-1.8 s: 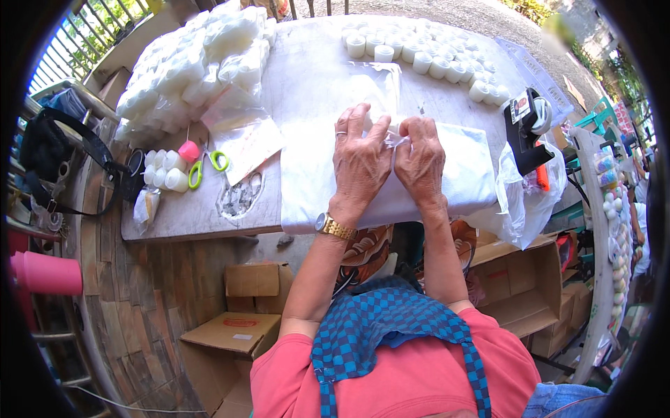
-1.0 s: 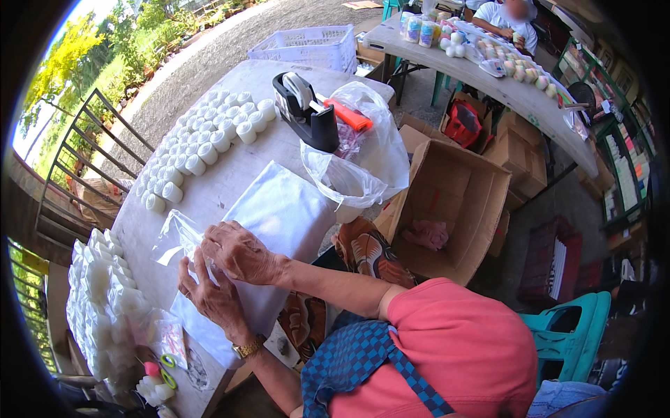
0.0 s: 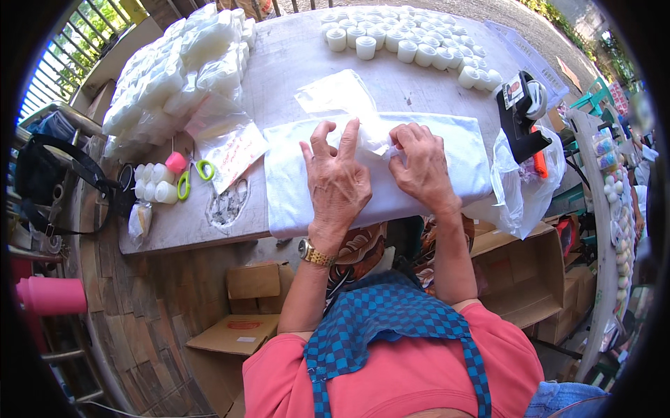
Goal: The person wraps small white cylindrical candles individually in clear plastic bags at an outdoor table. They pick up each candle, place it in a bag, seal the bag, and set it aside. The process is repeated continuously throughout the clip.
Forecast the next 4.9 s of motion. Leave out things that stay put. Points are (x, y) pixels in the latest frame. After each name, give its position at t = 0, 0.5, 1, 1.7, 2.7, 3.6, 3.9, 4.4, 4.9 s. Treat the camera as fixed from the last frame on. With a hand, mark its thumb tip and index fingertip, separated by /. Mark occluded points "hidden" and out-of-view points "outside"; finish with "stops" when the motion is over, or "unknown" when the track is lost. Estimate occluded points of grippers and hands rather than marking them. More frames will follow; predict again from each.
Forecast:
clear plastic bag: (343, 107) (345, 116) (350, 136) (351, 139) (345, 124) (345, 138) (339, 138) (330, 133) (330, 143)
small white candle: (377, 142) (376, 147) (354, 146) hidden (357, 144) hidden hidden hidden hidden
small white candle: (468, 77) (465, 76) (372, 162) hidden hidden hidden hidden hidden hidden
small white candle: (365, 48) (365, 48) (365, 48) (365, 48) (385, 162) (347, 145) (343, 145) (327, 137) hidden
small white candle: (336, 40) (336, 40) (336, 40) (336, 40) (336, 40) (336, 40) (336, 40) (355, 71) (371, 156)
left hand: (352, 163)/(351, 120) (359, 163)/(353, 151) (353, 163)/(353, 160) (349, 167)/(349, 166) (359, 161)/(348, 149) (355, 167)/(347, 167) (347, 180)/(340, 184) (353, 179)/(344, 180) (356, 170)/(347, 173)
right hand: (402, 149)/(397, 135) (459, 74)/(465, 63) (377, 174)/(378, 156) (356, 151)/(366, 142) (385, 173)/(393, 145) (350, 149)/(371, 140) (344, 58)/(348, 47) (353, 71)/(349, 56) (373, 174)/(373, 153)

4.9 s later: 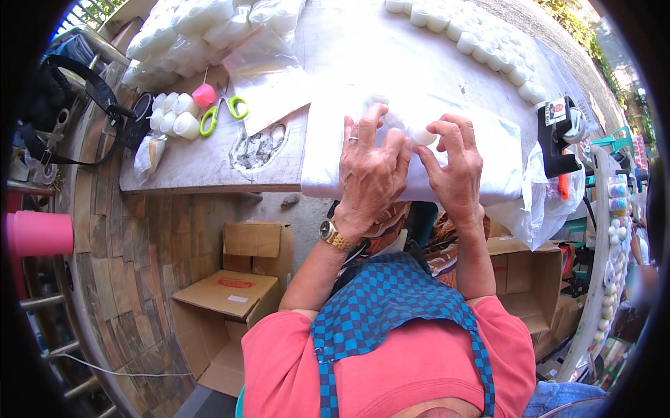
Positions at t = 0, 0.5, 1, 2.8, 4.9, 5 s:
clear plastic bag: (385, 108) (394, 111) (409, 119) (385, 122) (390, 128) (390, 131)
small white candle: (396, 4) hidden hidden (461, 142) (409, 134) (409, 137)
left hand: (406, 141)/(396, 142) (409, 118)/(401, 111) (410, 132)/(408, 131) (399, 150)/(393, 146) (370, 174)/(368, 172) (372, 177)/(365, 169)
right hand: (420, 150)/(428, 129) (411, 156)/(414, 143) (413, 136)/(430, 122) (437, 140)/(448, 119) (398, 161)/(413, 127) (402, 163)/(417, 129)

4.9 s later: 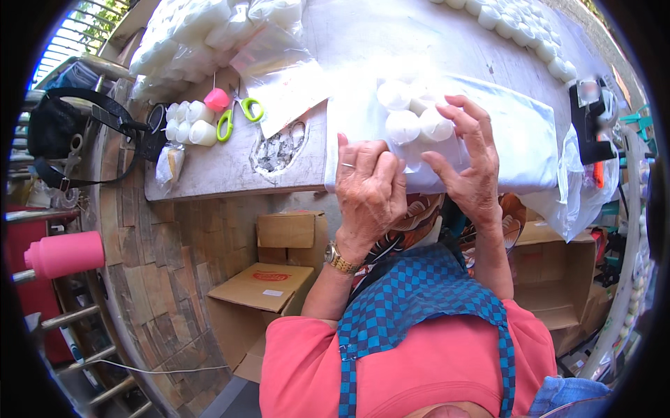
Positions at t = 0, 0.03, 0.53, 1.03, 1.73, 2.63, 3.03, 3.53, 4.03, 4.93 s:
clear plastic bag: (415, 115) (415, 118) (423, 119) (428, 128) (451, 128) (443, 144) (442, 148) (444, 159) (456, 154) (472, 137)
left hand: (398, 165)/(395, 163) (399, 168)/(392, 161) (436, 146)/(445, 120) (440, 149)/(444, 107) (428, 61)/(430, 64) (445, 180)/(413, 111) (444, 180)/(430, 115) (448, 177)/(452, 138) (444, 171)/(463, 147) (472, 175)/(476, 170)
right hand: (426, 151)/(440, 113) (430, 152)/(445, 115) (432, 145)/(440, 139) (438, 141)/(446, 129) (483, 131)/(490, 125) (480, 149)/(466, 120) (459, 161)/(449, 128) (474, 184)/(451, 156) (457, 178)/(468, 171) (488, 103)/(476, 93)

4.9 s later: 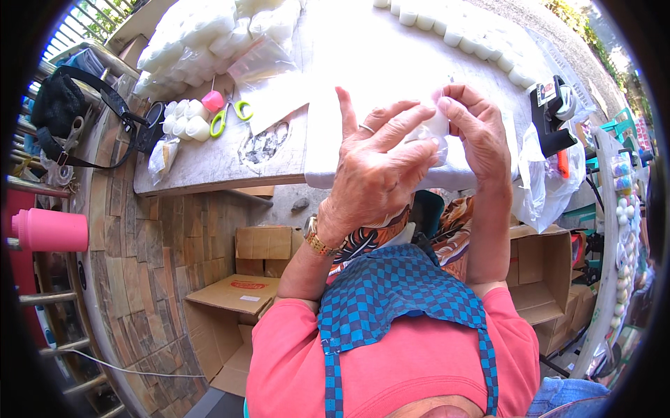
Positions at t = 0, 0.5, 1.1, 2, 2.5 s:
clear plastic bag: (429, 127) (432, 128) (433, 131) (410, 107) (398, 107)
left hand: (431, 158)/(433, 151) (438, 163)/(438, 157) (437, 161)/(435, 158) (410, 121)/(408, 120) (401, 119)/(399, 115)
right hand: (441, 100)/(433, 95) (432, 97)/(429, 98) (441, 99)/(429, 97) (411, 73)/(405, 69) (420, 86)/(402, 80)

